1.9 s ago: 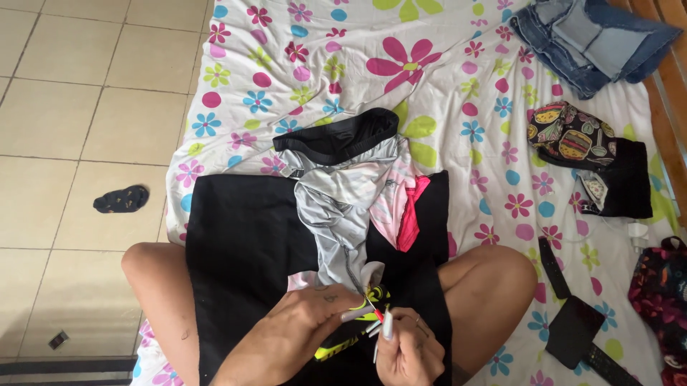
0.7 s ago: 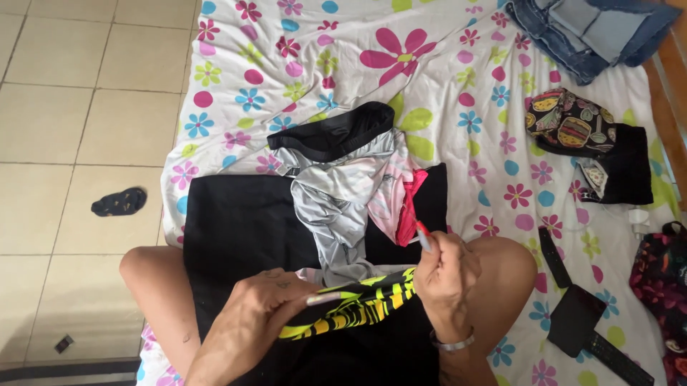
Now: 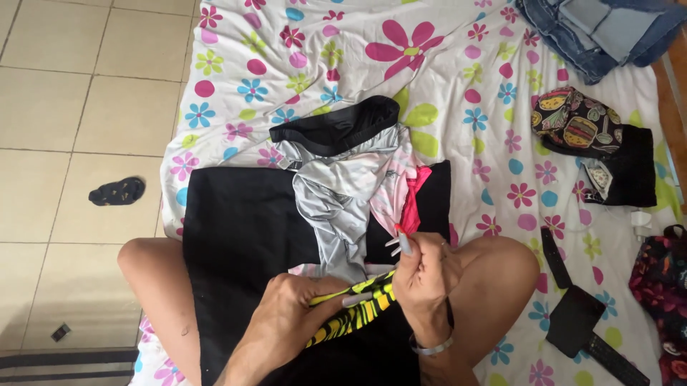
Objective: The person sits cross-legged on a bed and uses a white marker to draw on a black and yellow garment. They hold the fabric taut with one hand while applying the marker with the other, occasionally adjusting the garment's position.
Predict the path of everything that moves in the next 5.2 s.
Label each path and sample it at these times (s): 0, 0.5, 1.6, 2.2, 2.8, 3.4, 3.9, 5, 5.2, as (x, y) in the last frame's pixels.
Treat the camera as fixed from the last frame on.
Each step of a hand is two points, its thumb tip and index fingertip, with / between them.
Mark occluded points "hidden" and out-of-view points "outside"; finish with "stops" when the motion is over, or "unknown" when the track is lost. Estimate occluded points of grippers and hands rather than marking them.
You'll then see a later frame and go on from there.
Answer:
black and yellow patterned garment: (354, 308) (351, 307) (355, 311) (356, 311) (357, 315) (359, 312) (355, 312) (339, 287) (338, 283)
small red pointed pen-like tool: (399, 229) (396, 305) (379, 318) (376, 316) (374, 316) (417, 244) (390, 232) (391, 240) (363, 247)
left hand: (352, 297)/(352, 303) (352, 302)/(337, 318) (366, 300)/(344, 319) (366, 301)/(341, 322) (366, 310)/(330, 330) (359, 316)/(348, 322) (347, 299)/(346, 307) (322, 271)/(325, 255) (334, 270)/(325, 282)
right hand: (410, 244)/(411, 241) (410, 316)/(407, 310) (392, 332)/(390, 337) (388, 327)/(387, 337) (383, 329)/(383, 333) (427, 260)/(409, 267) (402, 241)/(402, 238) (405, 253)/(395, 254) (372, 255)/(366, 259)

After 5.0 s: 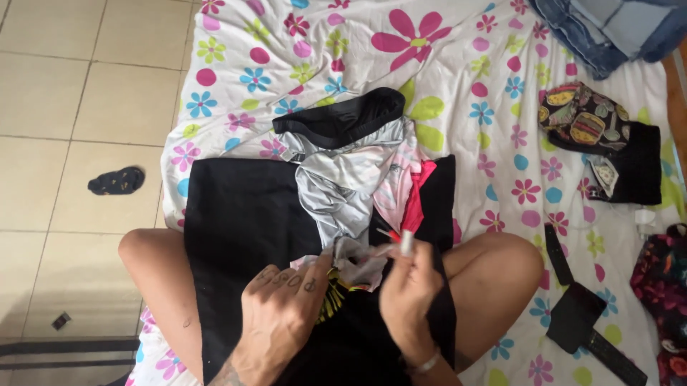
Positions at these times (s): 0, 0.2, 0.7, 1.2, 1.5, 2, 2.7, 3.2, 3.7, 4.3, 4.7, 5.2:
black and yellow patterned garment: (341, 284) (340, 280) (359, 293) (350, 299) (353, 298) (356, 302) (355, 306) (361, 303) (354, 311) (328, 299) (349, 303) (352, 316)
small red pointed pen-like tool: (394, 236) (365, 243) (396, 215) (371, 206) (379, 200) (393, 303) (382, 309) (412, 268) (376, 234) (375, 239) (402, 274) (382, 211)
left hand: (324, 267)/(328, 251) (337, 267)/(327, 279) (329, 268)/(322, 279) (350, 285)/(362, 283) (345, 286)/(358, 286) (344, 297)/(364, 288) (346, 309)/(369, 297) (338, 313)/(360, 316) (337, 315)/(327, 323) (315, 272)/(324, 274) (343, 266)/(356, 284) (349, 291)/(353, 307)
right hand: (408, 249)/(398, 251) (375, 251)/(368, 255) (412, 223)/(405, 227) (385, 208)/(383, 227) (393, 207)/(387, 212) (412, 316)/(401, 321) (396, 325)/(391, 325) (430, 279)/(416, 282) (394, 241)/(386, 241) (386, 248)/(378, 248) (417, 288)/(408, 285) (388, 221)/(381, 229)

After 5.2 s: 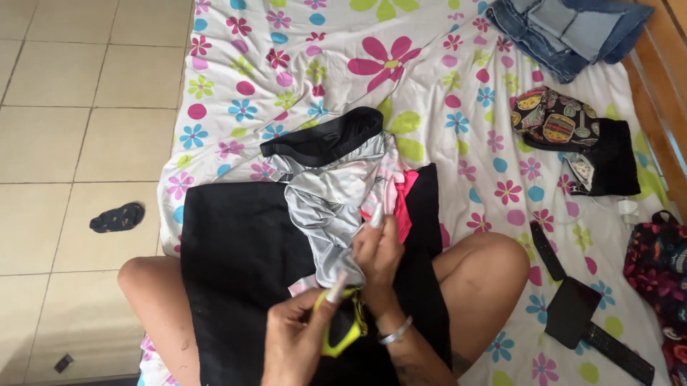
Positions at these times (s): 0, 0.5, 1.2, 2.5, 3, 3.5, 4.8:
black and yellow patterned garment: (343, 318) (334, 290) (332, 308) (335, 317) (336, 318) (337, 317) (332, 319)
small red pointed pen-like tool: (367, 218) (377, 226) (350, 230) (373, 307) (373, 308) (371, 308) (376, 303)
left hand: (338, 294)/(344, 310) (301, 266)/(299, 287) (346, 306)/(341, 297) (348, 302)/(352, 307) (348, 302)/(356, 304) (351, 301)/(355, 306) (339, 304)/(343, 299)
right hand: (373, 226)/(368, 235) (387, 232)/(382, 233) (366, 240)/(367, 232) (389, 311)/(383, 317) (387, 319)/(382, 319) (383, 318)/(381, 317) (393, 308)/(380, 321)

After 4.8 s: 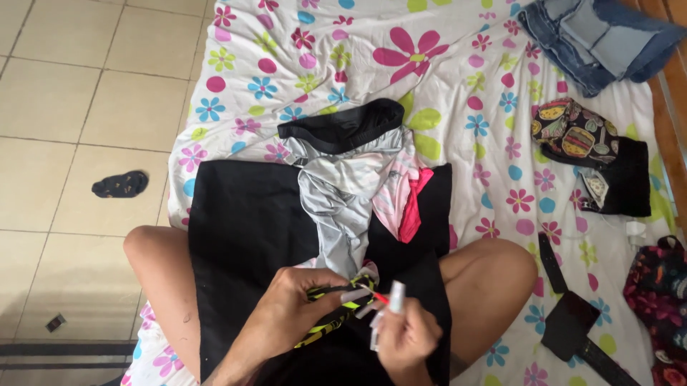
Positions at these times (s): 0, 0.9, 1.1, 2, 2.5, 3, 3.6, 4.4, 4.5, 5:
black and yellow patterned garment: (339, 309) (342, 311) (347, 316) (346, 321) (344, 321) (345, 324) (357, 298) (349, 297) (349, 302) (341, 312)
small red pointed pen-like tool: (382, 298) (381, 236) (368, 241) (388, 313) (381, 312) (373, 309) (425, 254) (394, 209) (381, 216) (363, 215)
left hand: (348, 295)/(352, 291) (336, 302)/(334, 296) (360, 313)/(353, 300) (365, 308)/(366, 312) (365, 310)/(365, 315) (371, 306)/(354, 323) (357, 305)/(362, 296) (339, 279)/(343, 282) (343, 288)/(345, 281) (361, 303)/(352, 310)
right hand: (400, 304)/(384, 317) (390, 246)/(394, 246) (382, 252)/(386, 252) (404, 320)/(402, 321) (394, 321)/(394, 323) (382, 319)/(386, 325) (432, 268)/(415, 278) (410, 221)/(405, 229) (398, 226)/(393, 233) (378, 219)/(375, 234)

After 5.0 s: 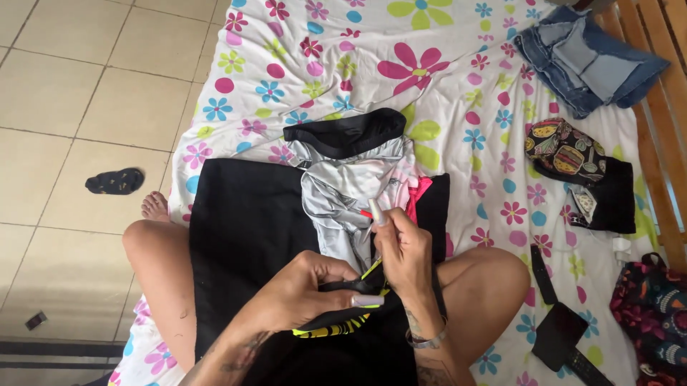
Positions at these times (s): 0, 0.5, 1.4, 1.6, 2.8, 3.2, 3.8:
black and yellow patterned garment: (343, 308) (342, 306) (344, 313) (351, 311) (347, 300) (358, 309) (337, 315)
small red pointed pen-like tool: (367, 214) (391, 297) (379, 298) (369, 292) (389, 215) (372, 206) (381, 301)
left hand: (364, 298)/(355, 305) (361, 294)/(362, 300) (371, 300)/(363, 312) (366, 301)/(356, 304) (337, 284)/(331, 289) (370, 300)/(353, 309) (358, 303)/(349, 311)
right hand: (382, 218)/(378, 234) (410, 306)/(403, 309) (389, 307)/(392, 307) (378, 302)/(381, 307) (398, 224)/(402, 223) (382, 212)/(388, 219) (395, 304)/(387, 315)

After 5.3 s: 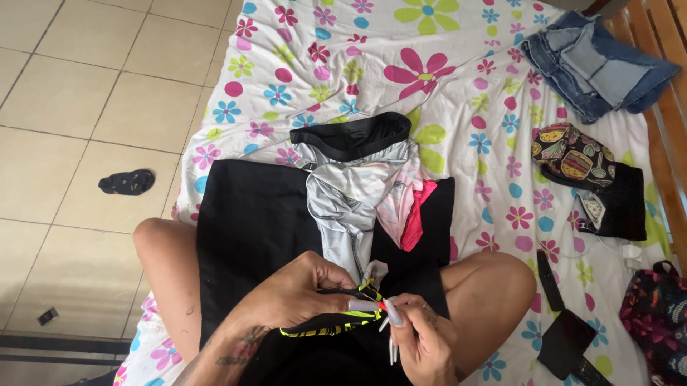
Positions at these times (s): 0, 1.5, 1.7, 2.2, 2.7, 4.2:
black and yellow patterned garment: (338, 315) (351, 319) (349, 316) (350, 303) (358, 298) (349, 309)
small red pointed pen-like tool: (382, 306) (384, 242) (378, 238) (390, 224) (381, 212) (358, 210)
left hand: (363, 305)/(353, 314) (365, 307)/(351, 314) (356, 305)/(340, 307) (338, 284)/(343, 275) (370, 286)/(354, 289) (372, 299)/(363, 304)
right hand: (398, 310)/(392, 314) (395, 257)/(386, 246) (388, 245)/(386, 242) (401, 229)/(401, 231) (393, 221)/(394, 225) (371, 216)/(370, 226)

